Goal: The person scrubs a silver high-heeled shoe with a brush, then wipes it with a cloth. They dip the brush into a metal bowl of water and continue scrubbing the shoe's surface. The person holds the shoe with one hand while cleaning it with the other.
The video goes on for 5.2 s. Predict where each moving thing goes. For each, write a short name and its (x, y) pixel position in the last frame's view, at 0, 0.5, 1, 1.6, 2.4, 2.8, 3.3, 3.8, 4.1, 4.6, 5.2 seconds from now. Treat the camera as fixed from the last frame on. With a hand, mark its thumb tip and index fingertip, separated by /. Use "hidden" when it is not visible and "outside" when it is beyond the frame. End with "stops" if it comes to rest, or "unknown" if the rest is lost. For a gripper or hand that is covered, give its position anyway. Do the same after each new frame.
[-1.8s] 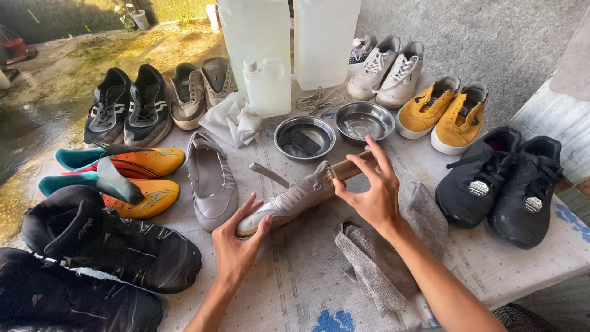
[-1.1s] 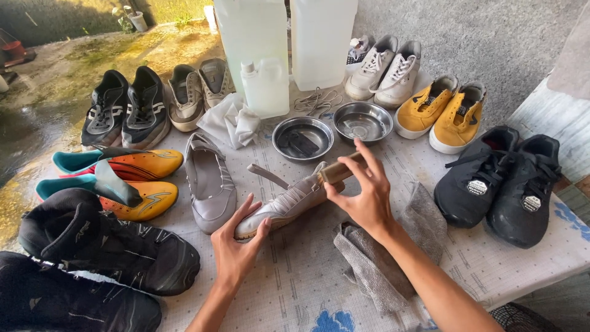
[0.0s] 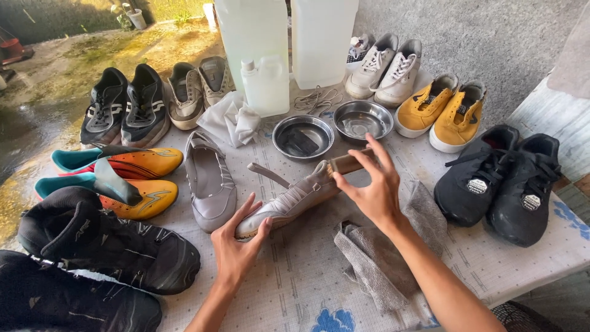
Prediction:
wooden scrub brush: (349, 163) (351, 158) (333, 173) (347, 163) (315, 179) (314, 178) (329, 170) (339, 162) (335, 166) (347, 166) (325, 180)
right hand: (335, 173)/(349, 152) (349, 164)/(355, 146) (323, 185)/(332, 161) (329, 176)/(343, 151) (303, 200)/(310, 167) (304, 197)/(309, 168) (320, 185)/(330, 157) (334, 172)/(341, 149) (336, 176)/(335, 152) (333, 177)/(344, 156) (319, 193)/(329, 166)

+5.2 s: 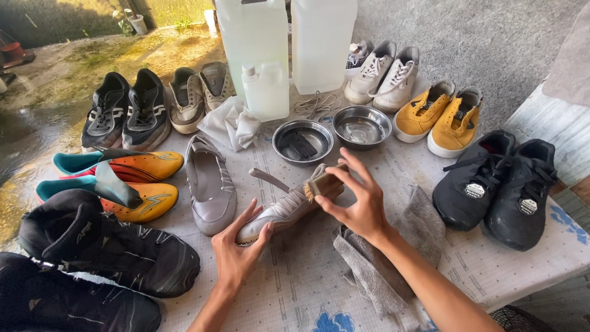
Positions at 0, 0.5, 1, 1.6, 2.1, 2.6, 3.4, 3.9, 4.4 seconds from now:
wooden scrub brush: (324, 184) (321, 186) (328, 182) (347, 171) (343, 171) (341, 171) (344, 166) (335, 168) (326, 173)
right hand: (318, 198)/(328, 171) (311, 202)/(323, 175) (318, 197)/(331, 169) (334, 180)/(346, 159) (331, 181)/(342, 159) (326, 183)/(339, 159) (330, 177)/(344, 155) (319, 182)/(332, 155) (317, 188)/(328, 159)

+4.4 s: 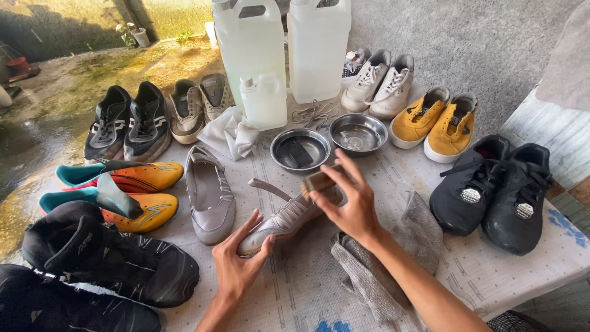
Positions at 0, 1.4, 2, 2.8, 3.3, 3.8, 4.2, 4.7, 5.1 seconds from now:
wooden scrub brush: (322, 181) (315, 191) (339, 176) (341, 176) (328, 182) (317, 191) stops
left hand: (272, 238)/(256, 209) (269, 231)/(255, 206) (272, 234)/(270, 220) stops
right hand: (312, 195)/(323, 166) (307, 210)/(314, 180) (330, 185)/(341, 163) (328, 187)/(340, 164) (316, 199)/(328, 169) (307, 210)/(316, 178) (312, 205)/(323, 174) (313, 203)/(319, 176) (315, 202)/(318, 175)

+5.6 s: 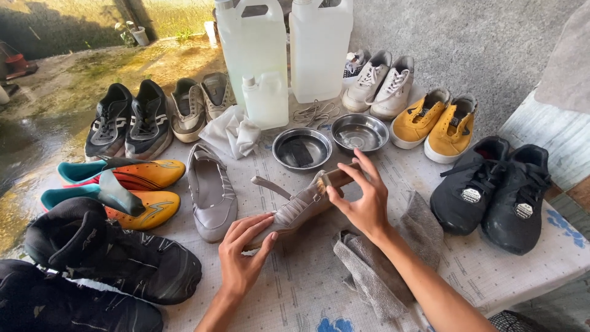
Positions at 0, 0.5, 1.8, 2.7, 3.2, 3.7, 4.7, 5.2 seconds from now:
wooden scrub brush: (339, 176) (330, 184) (334, 163) (333, 171) (313, 186) (311, 186) (344, 172) (333, 182)
right hand: (330, 187)/(339, 166) (324, 198)/(334, 172) (328, 175)/(331, 153) (321, 186)/(331, 161) (305, 206)/(311, 175) (306, 201)/(313, 171) (330, 185)/(342, 162) (324, 197)/(331, 172)

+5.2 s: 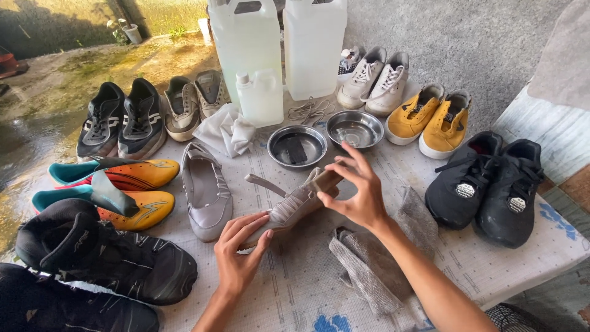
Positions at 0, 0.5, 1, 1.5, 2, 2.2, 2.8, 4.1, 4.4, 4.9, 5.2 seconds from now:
wooden scrub brush: (328, 180) (314, 188) (318, 185) (334, 170) (339, 169) (309, 193) (327, 171) (338, 163) (321, 181) (336, 168) (335, 180)
right hand: (320, 195)/(327, 169) (311, 203)/(316, 177) (311, 201)/(320, 171) (327, 182)/(338, 157) (332, 179)/(341, 157) (306, 207)/(311, 179) (315, 188)/(328, 157) (327, 175)/(340, 150) (325, 191)/(324, 163) (334, 179)/(339, 154) (336, 199)/(333, 167)

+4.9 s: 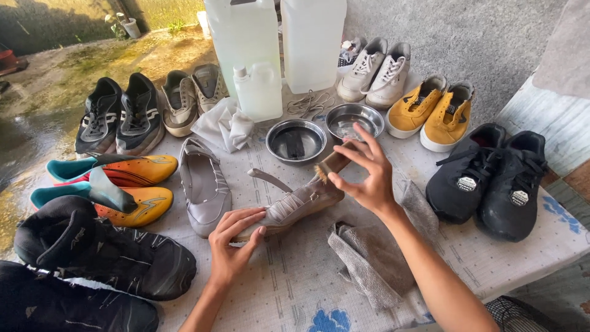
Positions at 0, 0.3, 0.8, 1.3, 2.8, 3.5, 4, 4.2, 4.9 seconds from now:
wooden scrub brush: (334, 162) (332, 174) (345, 162) (347, 158) (338, 160) (336, 176) (340, 171) (334, 174) (339, 163)
right hand: (331, 174)/(337, 149) (333, 194)/(331, 161) (342, 176)/(345, 151) (338, 173)/(344, 150) (336, 171)/(340, 147) (340, 190)/(337, 160) (337, 185)/(341, 160) (327, 190)/(334, 165) (326, 177)/(339, 151)

